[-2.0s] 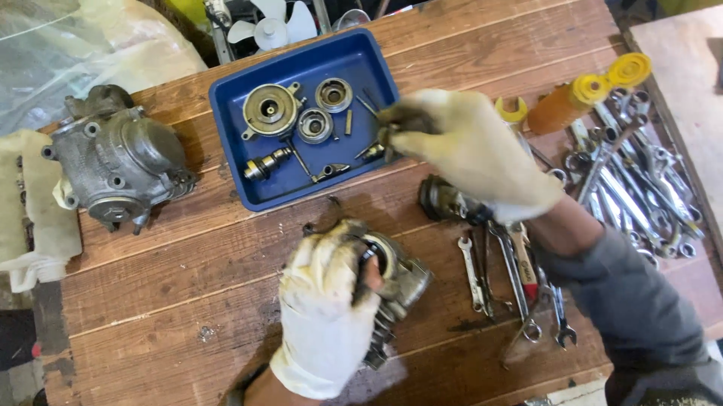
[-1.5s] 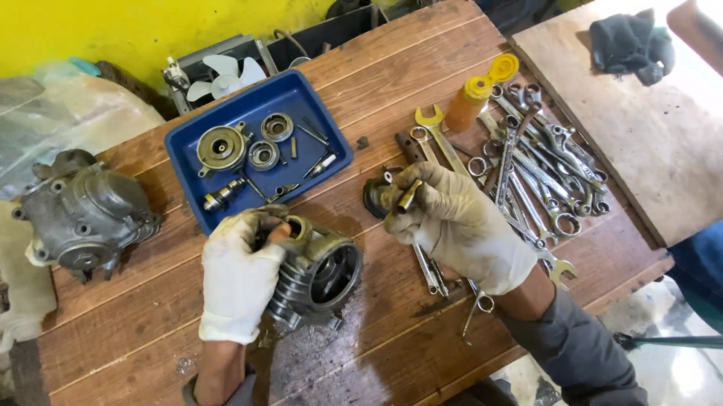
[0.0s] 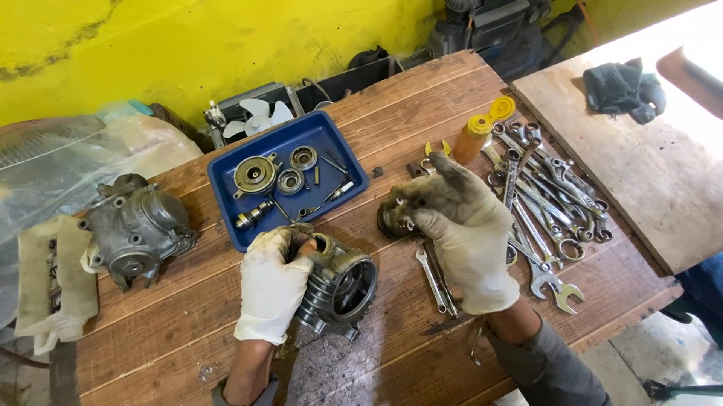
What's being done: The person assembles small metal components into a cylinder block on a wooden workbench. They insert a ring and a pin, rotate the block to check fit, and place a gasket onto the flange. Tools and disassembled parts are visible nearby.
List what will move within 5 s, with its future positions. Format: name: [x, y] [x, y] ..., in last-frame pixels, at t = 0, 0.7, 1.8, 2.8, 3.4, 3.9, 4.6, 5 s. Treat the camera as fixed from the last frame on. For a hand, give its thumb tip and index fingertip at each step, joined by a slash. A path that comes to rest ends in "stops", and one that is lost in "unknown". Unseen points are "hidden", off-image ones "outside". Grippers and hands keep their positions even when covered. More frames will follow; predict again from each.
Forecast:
short steel pin: [416, 203] [458, 190] [454, 185] [433, 205] [441, 199] [438, 198] [430, 212] [383, 260]
right hand: [413, 214]/[434, 155] [460, 205]/[472, 154] [458, 187]/[446, 167] [437, 218]/[454, 167] [447, 214]/[456, 168] [447, 198]/[437, 189] [440, 210]/[419, 194] [395, 263]/[398, 246]

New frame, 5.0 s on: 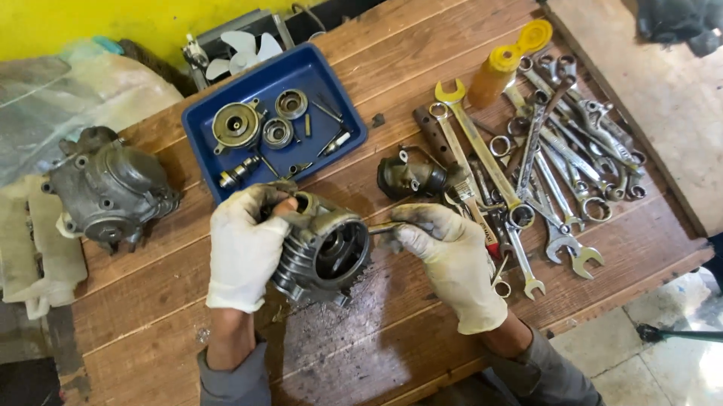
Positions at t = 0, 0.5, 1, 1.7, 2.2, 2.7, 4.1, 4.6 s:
short steel pin: [384, 228] [399, 237] [392, 234] [392, 229] [395, 227] [405, 228] [373, 228] [335, 228]
right hand: [398, 232]/[401, 211] [403, 232]/[391, 218] [402, 229]/[400, 211] [405, 226]/[403, 210] [407, 233]/[405, 217] [409, 236]/[401, 201] [372, 241]/[383, 219] [340, 239]/[341, 227]

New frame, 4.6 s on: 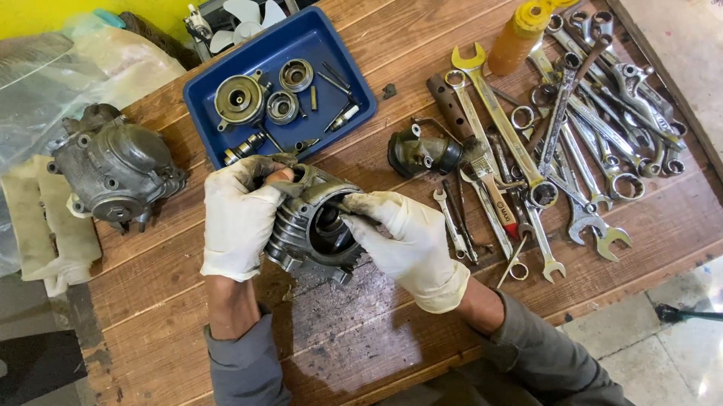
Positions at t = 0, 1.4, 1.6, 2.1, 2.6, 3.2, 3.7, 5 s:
finned metal cylinder head: [316, 226] [356, 246] [354, 243] [355, 246] [359, 240] [361, 238] stops
left hand: [292, 172]/[297, 171] [332, 214]/[321, 206] [331, 215]/[317, 205] [328, 208]/[321, 196] stops
right hand: [346, 218]/[347, 205] [384, 256]/[380, 245] [387, 259]/[383, 252] [394, 271]/[394, 252] [391, 267]/[390, 250] stops

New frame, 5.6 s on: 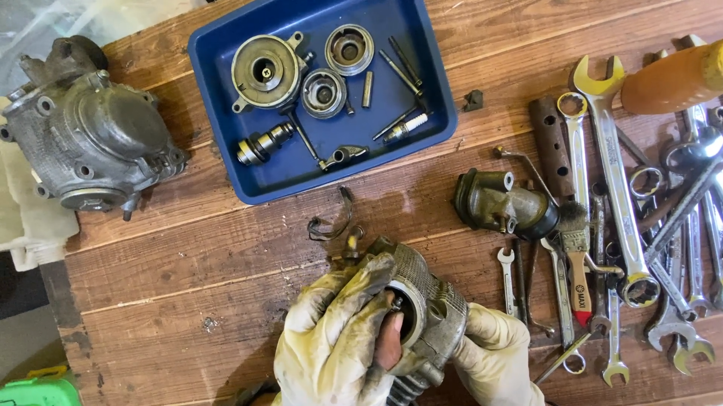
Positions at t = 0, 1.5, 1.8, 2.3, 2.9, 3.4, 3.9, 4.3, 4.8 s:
finned metal cylinder head: [418, 318] [416, 319] [418, 320] [420, 318] [419, 320] [419, 323] [415, 327] [415, 332] [423, 353]
left hand: [398, 319]/[386, 293] [396, 310]/[389, 289] [398, 315]/[390, 294] [399, 313]/[391, 298] [399, 310]/[389, 293] [404, 320]/[389, 293] [415, 321]/[396, 293] [420, 324]/[404, 300] [413, 320]/[393, 301]
right hand: [440, 338]/[434, 312] [438, 339]/[437, 318] [440, 338]/[434, 312] [441, 338]/[438, 320] [440, 335]/[435, 317] [435, 332]/[435, 304] [431, 326]/[429, 296] [435, 329]/[433, 298] outside

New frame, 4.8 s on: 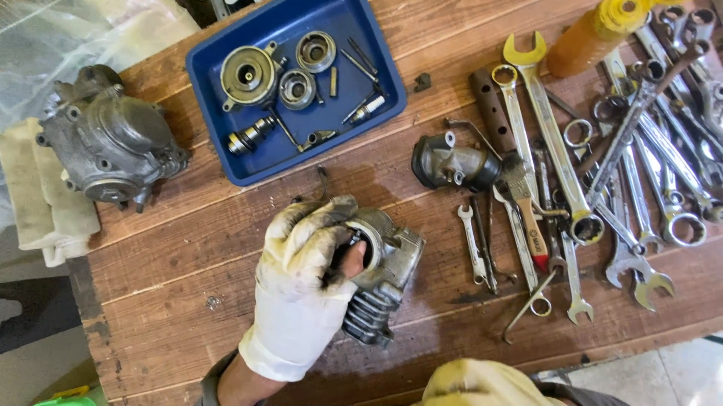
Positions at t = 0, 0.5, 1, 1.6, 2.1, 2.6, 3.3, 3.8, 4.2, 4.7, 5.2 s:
finned metal cylinder head: [374, 271] [376, 277] [376, 276] [321, 243] [312, 258] [304, 257] [304, 263] [305, 263] [304, 263] [305, 263] [314, 263]
left hand: [363, 243]/[347, 230] [354, 250]/[348, 236] [342, 254]/[349, 229] [287, 192]/[286, 188] [283, 206]/[299, 183] [283, 209]/[297, 192] [288, 206]/[296, 198] [291, 204]/[300, 193] [287, 206]/[297, 198] [290, 206]/[301, 192] [293, 206]/[301, 201]
right hand: outside/[426, 404] outside [418, 344]/[402, 343] [371, 258]/[383, 205] [354, 273]/[362, 231] [317, 243]/[311, 185] [301, 240]/[290, 202] [302, 238]/[290, 201] [315, 238]/[299, 198] [319, 240]/[301, 197] [323, 242]/[304, 199]

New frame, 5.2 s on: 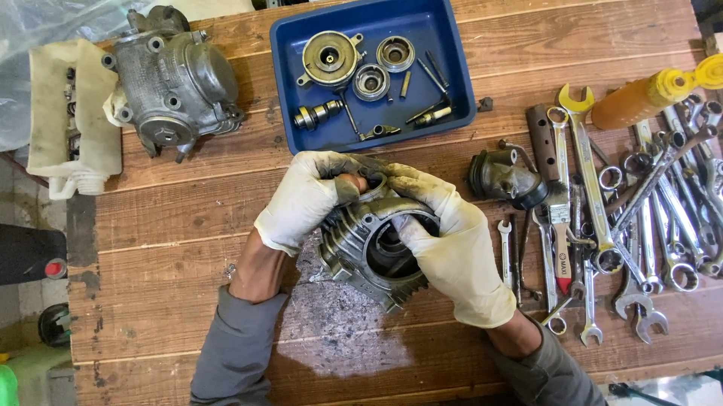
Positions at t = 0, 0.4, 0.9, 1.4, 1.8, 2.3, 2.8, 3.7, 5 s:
left hand: [364, 184]/[371, 182] [364, 183]/[368, 185] [365, 184]/[372, 183] [369, 184]/[373, 186] [370, 184]/[382, 177] [378, 189]/[380, 186] [366, 183]/[364, 176] [359, 178]/[359, 173] [367, 169]/[361, 170]
right hand: [400, 220]/[391, 176] [405, 220]/[392, 176] [402, 223]/[395, 172] [407, 225]/[396, 174] [399, 220]/[395, 173] [396, 215]/[397, 177] [415, 216]/[400, 183] stops

